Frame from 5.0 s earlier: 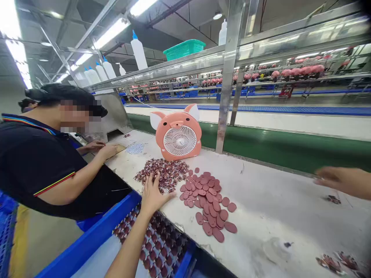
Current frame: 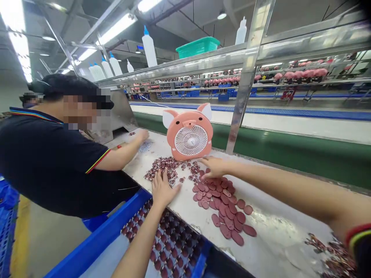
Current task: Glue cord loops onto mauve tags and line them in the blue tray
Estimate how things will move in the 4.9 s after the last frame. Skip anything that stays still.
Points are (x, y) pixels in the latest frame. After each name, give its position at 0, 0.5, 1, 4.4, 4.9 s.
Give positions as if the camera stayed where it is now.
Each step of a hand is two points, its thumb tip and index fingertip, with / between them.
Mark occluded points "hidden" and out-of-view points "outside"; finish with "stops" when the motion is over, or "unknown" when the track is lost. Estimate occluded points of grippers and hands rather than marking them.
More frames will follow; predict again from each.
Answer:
left hand: (178, 183)/(165, 169) (172, 180)/(164, 170) (158, 171)/(154, 168) (196, 172)/(194, 167) (210, 170)/(206, 165)
right hand: (204, 171)/(201, 164) (174, 178)/(172, 171) (164, 183)/(161, 172) unknown

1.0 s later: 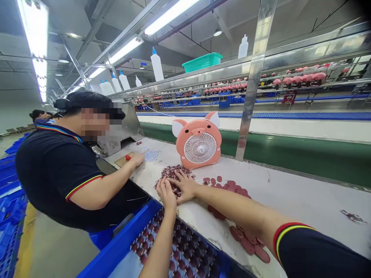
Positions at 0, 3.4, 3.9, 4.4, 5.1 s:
left hand: (170, 180)/(165, 176) (209, 180)/(206, 174) (222, 178)/(218, 172) unknown

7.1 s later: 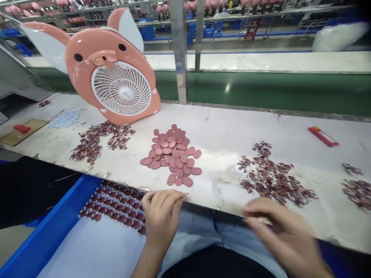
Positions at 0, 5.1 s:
left hand: (182, 199)/(185, 200) (223, 229)/(221, 213)

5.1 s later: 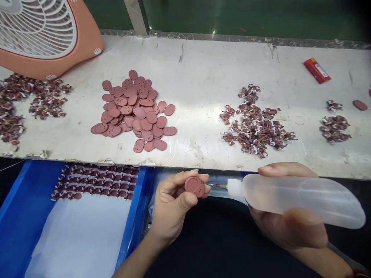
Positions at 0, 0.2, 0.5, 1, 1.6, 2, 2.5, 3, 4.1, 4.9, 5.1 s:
translucent glue bottle with needle tip: hidden (275, 165) (204, 138) stops
mauve oval tag: (195, 186) (182, 182) (168, 176) (175, 173) (196, 185) (191, 195) (189, 194) (187, 192) (187, 189) (188, 209) (189, 237)
small maroon and white loop piece: hidden hidden hidden (270, 149) (247, 180) (203, 190) (196, 190) (192, 192) (191, 195) (199, 220) (210, 270)
left hand: (195, 192)/(195, 174) (184, 185)/(177, 170) (178, 179)/(162, 166) (182, 173)/(168, 164) (194, 185)/(195, 174) (185, 190)/(198, 184) (183, 191)/(196, 190) (182, 187)/(191, 191) (188, 187)/(193, 186) (186, 216)/(196, 198) (198, 256)/(195, 223)

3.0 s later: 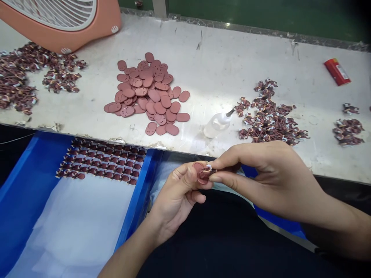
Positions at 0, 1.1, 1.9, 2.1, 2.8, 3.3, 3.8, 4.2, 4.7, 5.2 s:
mauve oval tag: (200, 172) (199, 170) (204, 185) (209, 207) (198, 175) (196, 177) (188, 176) (183, 175) stops
small maroon and white loop piece: (206, 171) (206, 174) (215, 196) (229, 238) (204, 184) (201, 185) (194, 181) (185, 175) (184, 175) (182, 177)
left hand: (196, 165)/(203, 172) (202, 167)/(204, 168) (205, 188)/(211, 177) (218, 223)/(214, 196) (201, 176)/(205, 170) (198, 176)/(203, 171) (184, 172)/(195, 172) (175, 169)/(191, 174) (182, 168)/(187, 170) (178, 170)/(185, 174)
right hand: (214, 176)/(214, 178) (216, 173)/(214, 180) (227, 205)/(221, 208) (243, 241)/(225, 225) (216, 187)/(214, 189) (213, 186)/(211, 189) (207, 199)/(199, 172) (197, 182)/(186, 170) (193, 177)/(188, 170) (191, 180)/(184, 176)

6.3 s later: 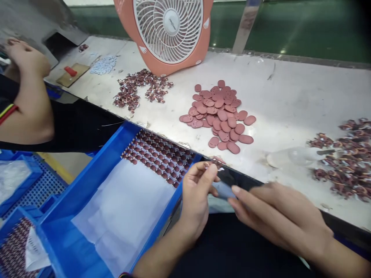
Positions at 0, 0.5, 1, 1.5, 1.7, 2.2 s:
translucent glue bottle with needle tip: (293, 158) (293, 158) (293, 158) (293, 158) (291, 156) (339, 181)
mauve oval tag: (210, 166) (133, 166) (135, 166) (141, 164) (146, 162) (146, 162)
small maroon and white loop piece: (217, 162) (135, 163) (133, 163) (139, 161) (144, 159) (144, 159)
left hand: (212, 165)/(209, 169) (136, 166)/(133, 166) (138, 165)/(134, 165) (161, 149)/(153, 142) (211, 142)/(209, 135) (212, 148)/(208, 146)
right hand: (238, 196)/(235, 197) (257, 203)/(256, 201) (263, 206)/(257, 194) (289, 178)/(318, 162) (274, 165)/(288, 149) (304, 185)/(306, 168)

